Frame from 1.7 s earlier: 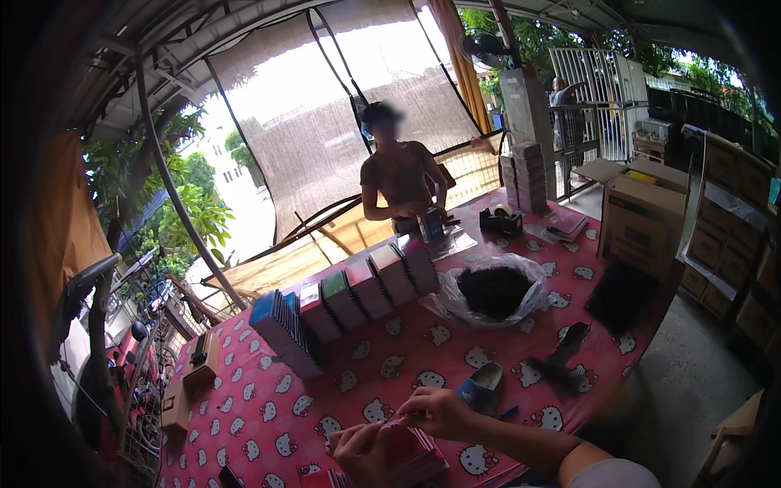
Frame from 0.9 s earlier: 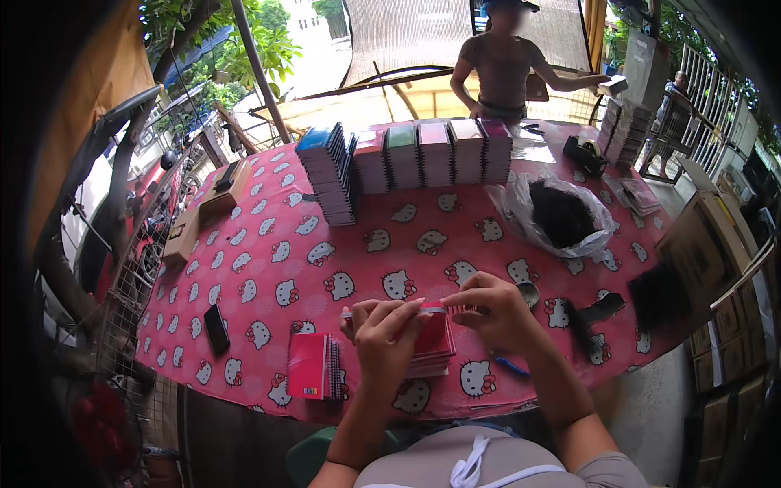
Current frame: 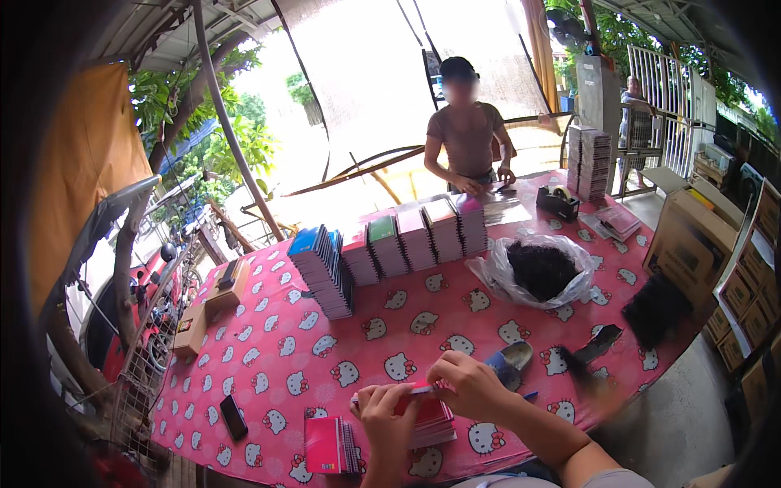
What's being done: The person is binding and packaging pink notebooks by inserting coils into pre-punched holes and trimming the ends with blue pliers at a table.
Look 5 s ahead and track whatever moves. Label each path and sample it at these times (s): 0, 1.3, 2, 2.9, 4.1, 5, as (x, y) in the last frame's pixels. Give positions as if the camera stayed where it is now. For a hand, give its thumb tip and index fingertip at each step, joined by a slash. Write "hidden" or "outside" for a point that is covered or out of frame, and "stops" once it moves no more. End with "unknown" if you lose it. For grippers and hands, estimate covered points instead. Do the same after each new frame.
blue slide sandal: (508, 364) (508, 364) (500, 367) (490, 372) (405, 350) (488, 368)
blue-handled pliers: (528, 398) (528, 398) (528, 398) (528, 398) (528, 398) (495, 418)
left hand: (418, 398)/(409, 388) (425, 393)/(411, 387) (426, 395)/(415, 387) (423, 400)/(411, 386) (388, 394)/(376, 379) (437, 423)/(430, 418)
right hand: (430, 389)/(435, 378) (451, 384)/(449, 375) (439, 392)/(441, 374) (508, 360)/(502, 340) (442, 359)/(425, 340) (497, 430)/(498, 407)

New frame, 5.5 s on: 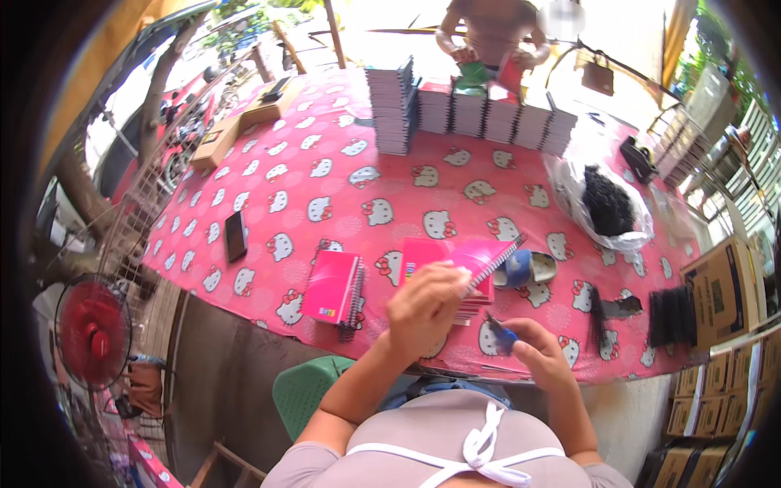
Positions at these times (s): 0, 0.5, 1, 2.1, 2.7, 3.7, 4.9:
blue-handled pliers: (504, 335) (524, 346) stops
pink notebook: (476, 266) (337, 286) stops
pink notebook: (427, 260) (427, 260) (458, 273) (501, 269) (501, 269) (502, 269) (488, 274)
black spiral coil: (494, 264) (359, 294) stops
black spiral coil: hidden hidden hidden (589, 300) (522, 272) (507, 278) (502, 284)
left hand: (456, 289)/(454, 280) (365, 267)/(363, 238) (456, 281)/(428, 229) (482, 263)/(477, 237) (481, 267)/(474, 258) (483, 277)/(484, 263) (465, 281)/(462, 264)
right hand: (514, 341)/(505, 328) (496, 274)/(506, 262) (490, 274)/(500, 261) (593, 305)/(595, 294) (511, 272)/(510, 254) (494, 279)/(493, 266) (508, 263)/(512, 250)

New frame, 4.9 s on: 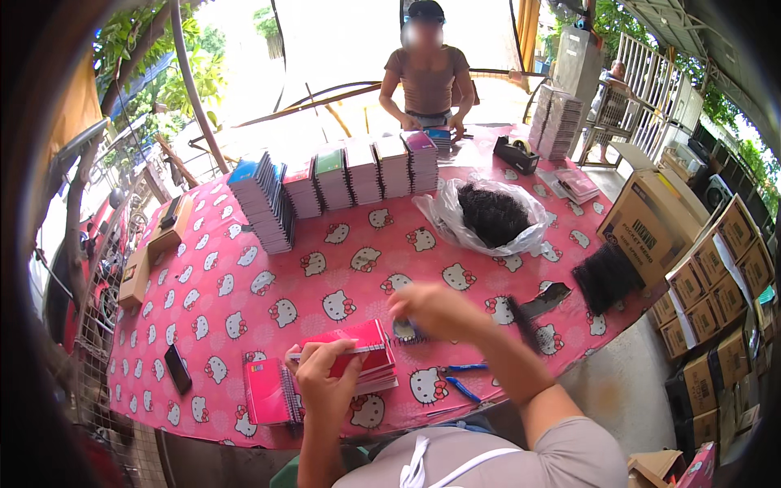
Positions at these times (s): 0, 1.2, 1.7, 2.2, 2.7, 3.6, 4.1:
blue slide sandal: (409, 329) (367, 284) (326, 316) (414, 300) stops
blue-handled pliers: (459, 378) (459, 378) (459, 378) (459, 378) (456, 373) (437, 378) (450, 379)
pink notebook: (348, 357) (348, 352) (346, 350) (316, 326) (352, 343) (266, 385) (270, 385)
black spiral coil: (403, 342) (390, 330) (367, 333) (331, 326) (374, 340) (244, 380) (253, 379)
left hand: (360, 356)/(349, 344) (327, 347)/(311, 334) (306, 354)/(295, 340) (337, 367)/(320, 366) (371, 366)/(359, 361) (242, 404)/(245, 414) (244, 406)/(249, 390)
right hand: (399, 321)/(400, 308) (381, 301)/(361, 281) (367, 308)/(347, 287) (442, 366)/(450, 337) (460, 383)/(468, 360) (443, 386)/(440, 371) (279, 389)/(283, 350)

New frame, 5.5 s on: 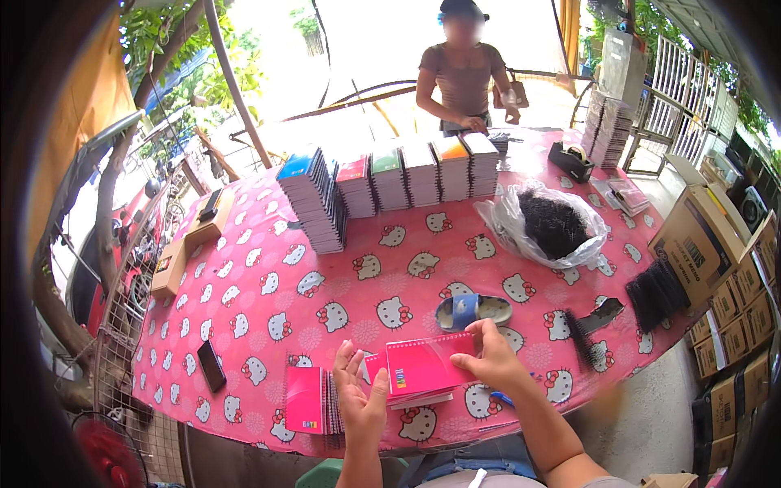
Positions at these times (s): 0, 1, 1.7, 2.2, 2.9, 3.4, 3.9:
pink notebook: (431, 364) (418, 360) (413, 365) (422, 363) (430, 354) (422, 366) (429, 366)
black spiral coil: hidden (570, 324) (472, 328) (469, 353) (484, 346) (470, 351) (504, 343)
left hand: (381, 373)/(345, 343) (431, 362)/(431, 353) (438, 362)/(430, 352) (437, 360)/(428, 350) (436, 360)/(434, 344) (436, 363)/(436, 348) (441, 362)/(429, 342)
right hand: (455, 355)/(472, 330) (566, 332)/(580, 322) (471, 333)/(471, 321) (460, 355)/(457, 348) (459, 354)/(466, 342) (454, 355)/(463, 347) (492, 320)/(494, 299)

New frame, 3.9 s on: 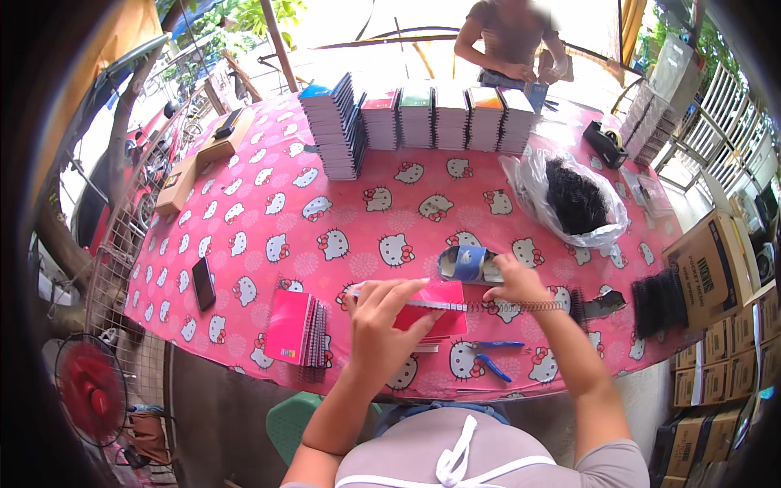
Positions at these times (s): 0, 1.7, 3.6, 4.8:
pink notebook: (417, 314) (393, 318) (299, 340) (299, 340)
pink notebook: (444, 295) (444, 295) (398, 306) (413, 310)
black spiral coil: (500, 306) (433, 314) hidden hidden
left hand: (431, 312)/(423, 287) (427, 343)/(425, 338) (349, 308)/(331, 278) (408, 300)/(408, 289)
right hand: (492, 280)/(499, 259) (491, 366)/(500, 338) (418, 310)/(435, 294) (571, 301)/(576, 296)

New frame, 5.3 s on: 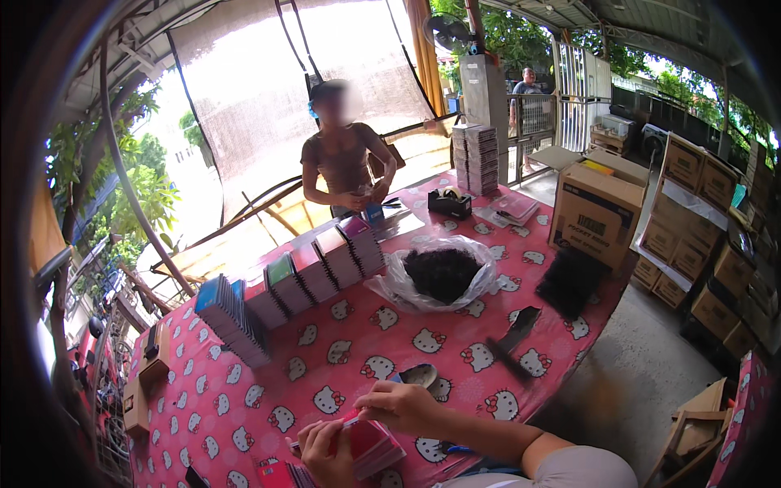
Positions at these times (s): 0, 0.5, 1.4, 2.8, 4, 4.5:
blue slide sandal: (415, 378) (415, 378) (415, 378) (400, 391) (337, 388) (322, 406)
black spiral coil: (370, 411) (374, 411) (376, 416) (411, 402) (373, 405) (366, 423)
left hand: (348, 429)/(338, 422) (353, 431)/(342, 425) (353, 433)/(342, 425) (359, 433)/(346, 423) (323, 433)/(301, 424) (318, 449)/(305, 437)
right hand: (370, 413)/(362, 402) (367, 411)/(363, 405) (366, 423)/(363, 409) (424, 395)/(416, 377) (354, 397)/(333, 383) (353, 393)/(336, 381)

